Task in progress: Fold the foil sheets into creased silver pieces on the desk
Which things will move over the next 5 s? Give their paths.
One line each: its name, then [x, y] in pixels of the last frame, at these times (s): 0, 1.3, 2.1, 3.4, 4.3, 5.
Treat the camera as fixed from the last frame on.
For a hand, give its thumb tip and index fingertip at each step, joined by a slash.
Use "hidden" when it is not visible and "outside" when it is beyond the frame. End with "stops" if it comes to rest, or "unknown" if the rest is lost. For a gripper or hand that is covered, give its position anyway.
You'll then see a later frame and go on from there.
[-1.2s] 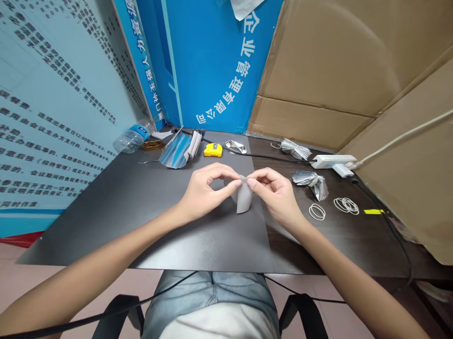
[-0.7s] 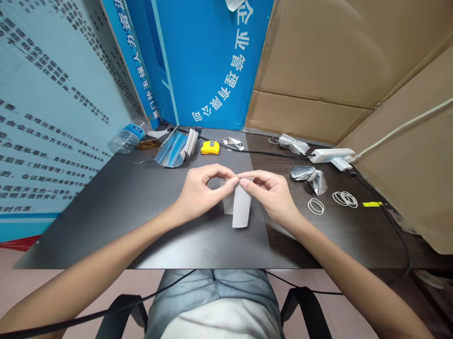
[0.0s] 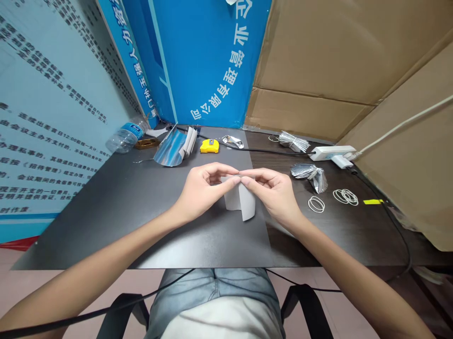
small silver foil sheet: [241, 197] [226, 205] [223, 207] [221, 202] [225, 201] [225, 201]
left hand: [243, 180]/[238, 175] [225, 185]/[226, 187] [228, 186]/[226, 188] [226, 189]/[226, 191] [224, 213]/[230, 187] [224, 213]/[228, 185]
right hand: [242, 180]/[240, 175] [235, 191]/[232, 189] [228, 202]/[228, 201] [231, 216]/[223, 218] [246, 212]/[228, 209] [248, 220]/[234, 222]

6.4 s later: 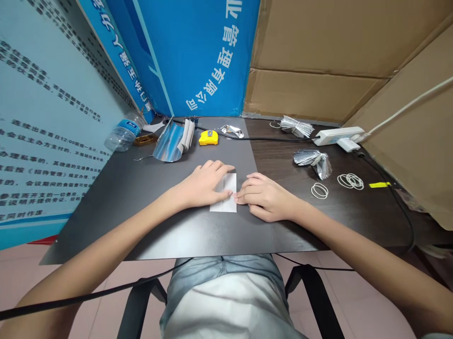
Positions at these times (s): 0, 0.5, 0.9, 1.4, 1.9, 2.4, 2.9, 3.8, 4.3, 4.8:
small silver foil sheet: [226, 191] [239, 184] [241, 167] [243, 181] [241, 186] [242, 188] [245, 190] [236, 198] [239, 198] [243, 194]
left hand: [231, 194]/[235, 173] [240, 168]/[230, 167] [228, 160]/[224, 159] [245, 175]/[246, 177] [246, 178]/[248, 178] [247, 179]/[247, 183] [242, 180]/[244, 179] [230, 191]/[228, 189] [231, 198]/[238, 196] [228, 199]/[238, 196]
right hand: [249, 203]/[237, 206] [242, 179]/[243, 173] [254, 168]/[253, 167] [247, 180]/[243, 181] [249, 177]/[246, 181] [251, 178]/[248, 184] [261, 173]/[260, 180] [251, 184]/[254, 189] [248, 197]/[247, 186] [235, 222]/[245, 198]

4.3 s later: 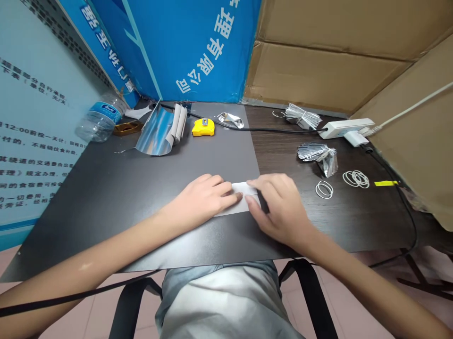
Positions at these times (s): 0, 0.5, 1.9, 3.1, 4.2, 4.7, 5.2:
small silver foil sheet: [238, 199] [243, 194] [235, 202] [232, 160] [237, 156] [240, 158] [234, 160]
left hand: [229, 199]/[237, 196] [226, 200]/[237, 196] [235, 200]/[238, 181] [198, 123]/[220, 138] [230, 150]/[229, 154] [230, 154]/[240, 167] [230, 149]/[228, 152]
right hand: [248, 199]/[247, 187] [233, 226]/[244, 199] [260, 199]/[264, 182] [249, 156]/[241, 158] [258, 137]/[230, 143] [232, 150]/[230, 146] [224, 171]/[232, 167]

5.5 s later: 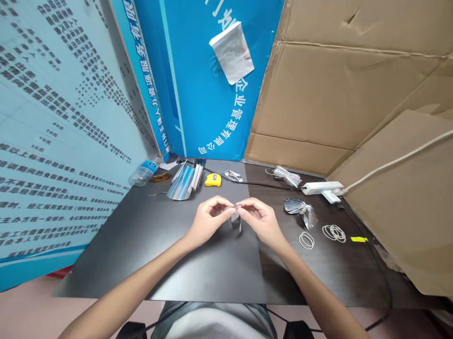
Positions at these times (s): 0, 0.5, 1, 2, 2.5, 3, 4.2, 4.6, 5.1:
small silver foil sheet: [236, 218] [236, 222] [238, 222] [242, 217] [235, 218] [235, 225] [238, 225] [234, 221] [234, 232]
left hand: [234, 209]/[232, 208] [234, 210]/[232, 212] [233, 210]/[235, 202] [232, 205]/[227, 203] [233, 207]/[230, 204] [235, 210]/[235, 208] [232, 207]/[236, 204] [234, 205]/[238, 206] [236, 211]/[231, 220]
right hand: [240, 210]/[238, 207] [241, 208]/[241, 208] [241, 207]/[243, 209] [246, 202]/[238, 205] [235, 208]/[240, 212] [241, 207]/[241, 207] [241, 206]/[243, 209] [243, 205]/[244, 207] [237, 209]/[238, 210]

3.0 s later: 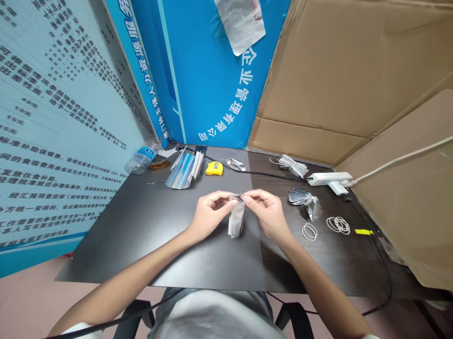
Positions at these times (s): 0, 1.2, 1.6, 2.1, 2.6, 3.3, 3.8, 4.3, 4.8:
small silver foil sheet: [236, 217] [240, 217] [236, 213] [235, 224] [234, 219] [232, 206] [240, 204] [239, 199] [237, 210]
left hand: [237, 202]/[237, 200] [234, 198]/[238, 195] [236, 197]/[241, 197] [238, 203]/[233, 211] [238, 200]/[237, 202] [226, 191]/[226, 188] [229, 206]/[238, 203] [235, 206]/[242, 201] [233, 206]/[235, 200]
right hand: [244, 199]/[244, 198] [244, 197]/[245, 200] [246, 196]/[247, 198] [240, 200]/[240, 201] [239, 197]/[241, 198] [231, 203]/[233, 205] [240, 203]/[238, 199] [247, 204]/[247, 201] [246, 207]/[246, 206]

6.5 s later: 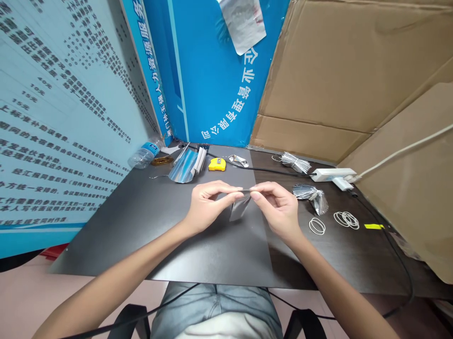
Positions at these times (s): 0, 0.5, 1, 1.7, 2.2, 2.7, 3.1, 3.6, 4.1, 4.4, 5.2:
small silver foil sheet: [241, 202] [240, 206] [238, 196] [234, 212] [232, 213] [234, 212] [234, 214] [240, 218] [239, 220] [239, 220] [233, 220]
left hand: [243, 196]/[241, 194] [243, 189]/[242, 190] [230, 211]/[238, 214] [237, 286]/[232, 234] [233, 290]/[231, 234] [237, 226]/[229, 223] [233, 225]/[236, 208] [234, 215]/[237, 215] [232, 218]/[235, 218] [233, 224]/[233, 225] [241, 264]/[234, 222]
right hand: [252, 193]/[251, 193] [246, 191]/[246, 190] [244, 211]/[238, 213] [240, 246]/[235, 228] [244, 222]/[241, 215] [243, 228]/[237, 216] [242, 219]/[239, 202] [244, 212]/[243, 215] [244, 215]/[243, 219] [244, 214]/[242, 216] [225, 269]/[235, 226]

